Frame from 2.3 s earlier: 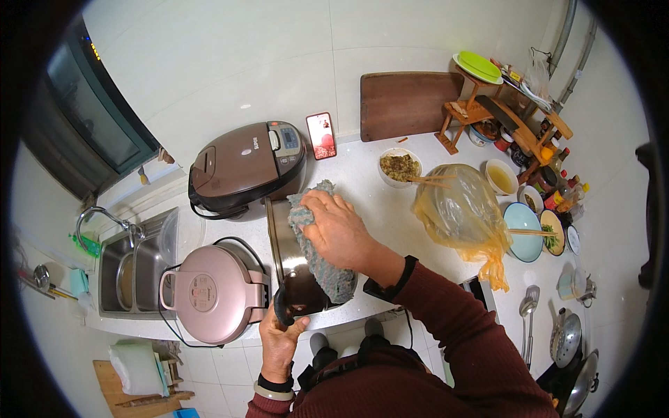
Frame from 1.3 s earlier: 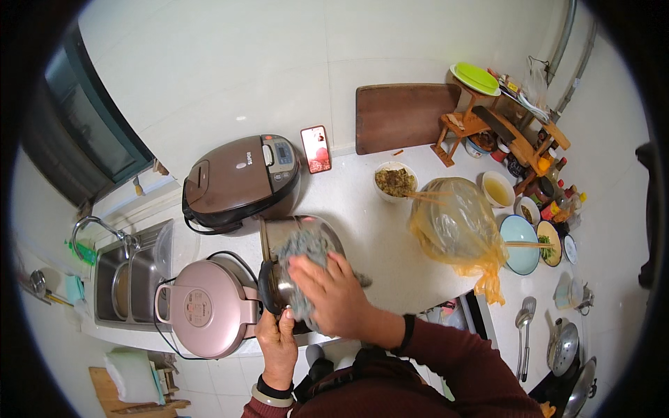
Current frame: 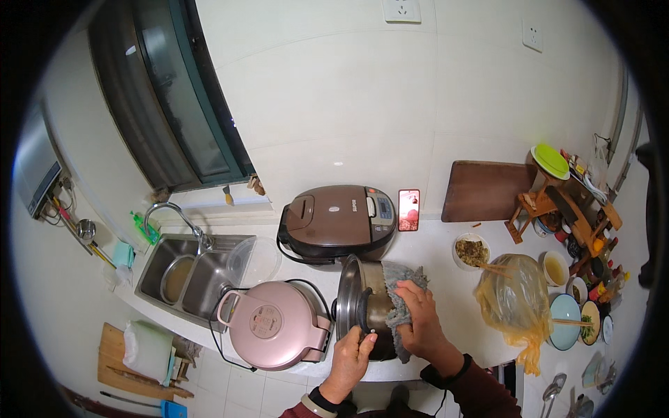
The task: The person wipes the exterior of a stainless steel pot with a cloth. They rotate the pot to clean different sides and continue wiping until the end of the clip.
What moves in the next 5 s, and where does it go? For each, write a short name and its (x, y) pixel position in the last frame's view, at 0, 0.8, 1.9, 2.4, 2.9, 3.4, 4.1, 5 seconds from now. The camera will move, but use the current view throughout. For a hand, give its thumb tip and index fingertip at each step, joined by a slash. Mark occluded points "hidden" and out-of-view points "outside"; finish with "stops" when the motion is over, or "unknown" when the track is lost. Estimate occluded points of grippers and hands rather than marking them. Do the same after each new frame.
stainless steel pot: (370, 307) (372, 305) (377, 307) (375, 312) (383, 315) (382, 311) (379, 312) (384, 315)
gray cleaning cloth: (403, 303) (400, 286) (395, 308) (397, 302) (412, 303) (392, 302) (417, 307) (431, 308)
left hand: (375, 335)/(363, 341) (371, 350)/(361, 348) (357, 311)/(350, 324) (360, 315)/(356, 321) (373, 320)/(367, 321) (369, 317)/(363, 321) (391, 327)/(379, 330) (395, 331)/(383, 329)
right hand: (403, 323)/(399, 293) (404, 302)/(399, 277) (377, 350)/(382, 320) (394, 306)/(393, 281) (406, 292)/(406, 273) (382, 341)/(384, 307) (403, 324)/(413, 296) (427, 280)/(422, 280)

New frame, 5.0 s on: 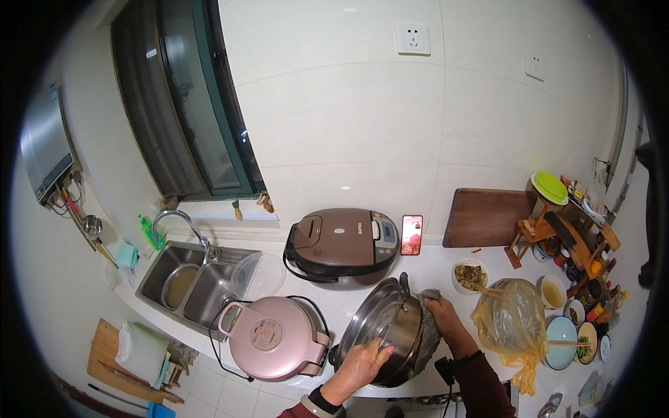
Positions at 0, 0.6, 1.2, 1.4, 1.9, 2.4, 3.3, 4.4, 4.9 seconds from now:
stainless steel pot: (383, 332) (383, 332) (379, 329) (377, 327) (378, 325) (378, 325) (400, 334) (386, 333) (394, 324)
gray cleaning cloth: (429, 329) (433, 329) (417, 325) (412, 325) (410, 322) (409, 324) (420, 323) (415, 312) (423, 303)
left hand: (393, 348)/(382, 346) (396, 348)/(385, 348) (392, 339)/(384, 338) (389, 336)/(380, 335) (386, 333)/(379, 333) (388, 332)/(379, 334) (389, 341)/(379, 345) (364, 359)/(354, 351) (366, 337)/(355, 344)
right hand: (426, 302)/(421, 301) (431, 303)/(427, 301) (413, 334)/(423, 310) (397, 350)/(410, 322) (391, 348)/(404, 320) (393, 346)/(404, 318) (415, 295)/(411, 294) (390, 318)/(387, 300) (402, 303)/(406, 274)

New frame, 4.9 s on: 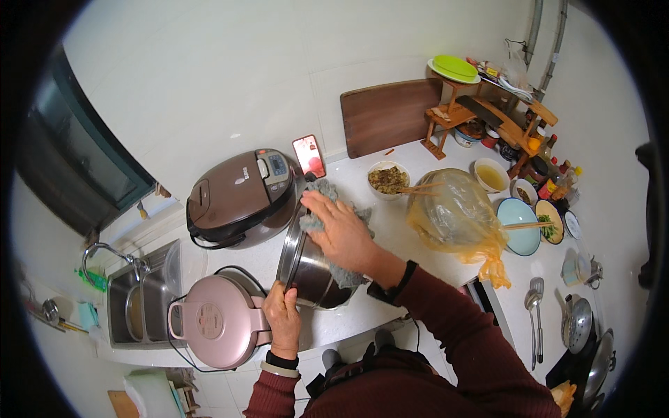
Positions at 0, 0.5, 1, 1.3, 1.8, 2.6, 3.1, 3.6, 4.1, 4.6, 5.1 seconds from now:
gray cleaning cloth: (337, 228) (315, 256) (308, 249) (305, 255) (318, 249) (319, 258) (317, 258) (318, 257) (321, 254) (371, 240) (371, 226)
left hand: (292, 287)/(288, 297) (290, 293)/(287, 299) (284, 298)/(282, 299) (283, 302)/(279, 299) (281, 303)/(282, 305) (285, 296)/(283, 311) (282, 305)/(282, 316) (303, 331)/(281, 313) (296, 317)/(283, 320) (294, 312)/(284, 316) (298, 324)/(291, 324)
right hand: (313, 237)/(304, 204) (306, 281)/(286, 249) (293, 253)/(275, 226) (293, 291)/(265, 276) (305, 264)/(280, 245) (306, 266)/(296, 235) (303, 281)/(280, 257) (308, 282)/(283, 260) (311, 272)/(287, 247) (363, 225)/(358, 206) (374, 207)/(377, 187)

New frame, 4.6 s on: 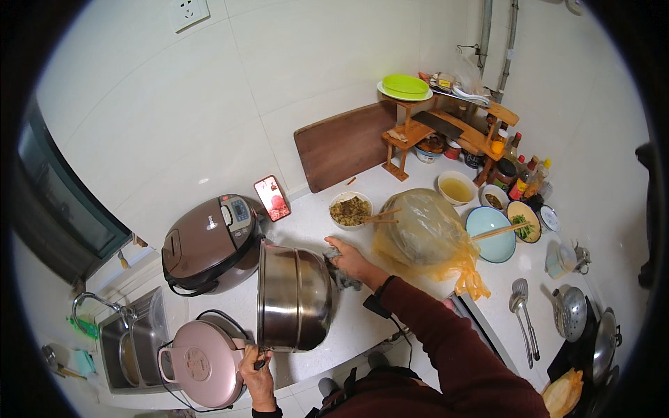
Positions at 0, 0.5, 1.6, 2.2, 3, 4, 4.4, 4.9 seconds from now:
stainless steel pot: (296, 298) (295, 303) (286, 306) (288, 306) (294, 305) (289, 308) (302, 315) (294, 310)
gray cleaning cloth: (342, 272) (342, 256) (279, 304) (285, 331) (294, 329) (293, 331) (296, 267) (291, 321)
white bowl of food with chopsticks: (350, 210) (359, 201) (374, 185) stops
left hand: (273, 350)/(265, 354) (279, 361)/(272, 362) (277, 356)/(269, 367) (271, 362)/(266, 364) (274, 369)/(269, 366) (279, 358)/(270, 361) (289, 371)/(284, 368) (279, 364)/(269, 369)
right hand: (332, 258)/(325, 239) (343, 237)/(344, 217) (270, 338)/(248, 305) (282, 361)/(265, 338) (290, 361)/(269, 341) (296, 355)/(272, 344) (297, 283)/(295, 268) (297, 355)/(274, 333)

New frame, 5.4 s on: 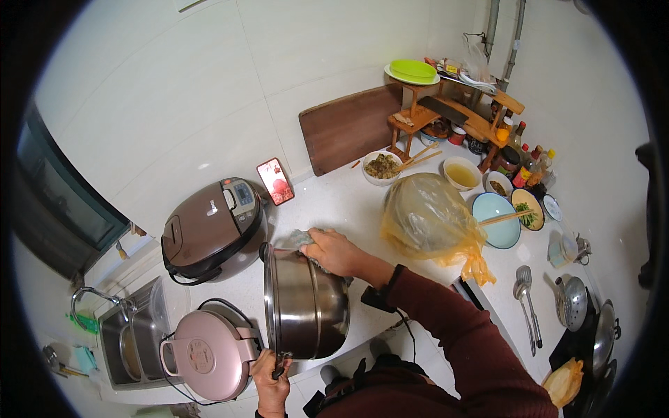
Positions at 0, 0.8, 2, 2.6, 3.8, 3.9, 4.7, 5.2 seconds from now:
stainless steel pot: (305, 303) (294, 289) (297, 305) (298, 304) (297, 300) (299, 296) (290, 293) (291, 289)
gray cleaning cloth: (303, 245) (300, 352) (281, 263) (293, 258) (288, 250) (308, 262) (285, 286) (297, 293)
left hand: (289, 359)/(282, 362) (274, 336)/(263, 343) (281, 343)/(275, 350) (282, 342)/(274, 349) (284, 336)/(283, 343) (281, 333)/(280, 341) (269, 324)/(268, 338) (264, 325)/(272, 333)
right hand: (303, 250)/(310, 241) (304, 368)/(291, 351) (293, 297)/(279, 284) (288, 255)/(287, 252) (291, 267)/(280, 240) (301, 297)/(291, 270) (272, 282)/(265, 265) (294, 340)/(277, 327)

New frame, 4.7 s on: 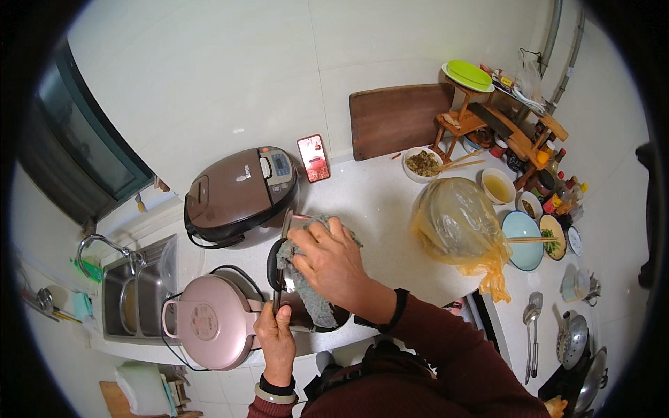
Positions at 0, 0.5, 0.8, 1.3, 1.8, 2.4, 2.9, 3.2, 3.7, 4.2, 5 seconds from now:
stainless steel pot: (314, 274) (315, 269) (311, 279) (308, 282) (311, 278) (306, 289) (306, 286) (305, 290) (306, 287) (305, 289) (303, 279)
gray cleaning cloth: (311, 265) (323, 275) (327, 263) (323, 262) (312, 269) (320, 245) (309, 276) (322, 262) (316, 276) (320, 261) (304, 305)
left hand: (286, 302)/(281, 316) (280, 302)/(286, 311) (278, 307)/(280, 318) (274, 313)/(276, 325) (275, 316)/(278, 323) (271, 333)/(273, 335) (273, 336)/(274, 330) stops
right hand: (299, 260)/(295, 241) (309, 322)/(296, 307) (323, 268)/(308, 244) (315, 260)/(310, 229) (323, 305)/(301, 282) (316, 237)/(311, 230) (305, 325)/(286, 306) (319, 246)/(301, 229) (306, 332)/(287, 306) (311, 249)/(295, 231) (305, 351)/(294, 339)

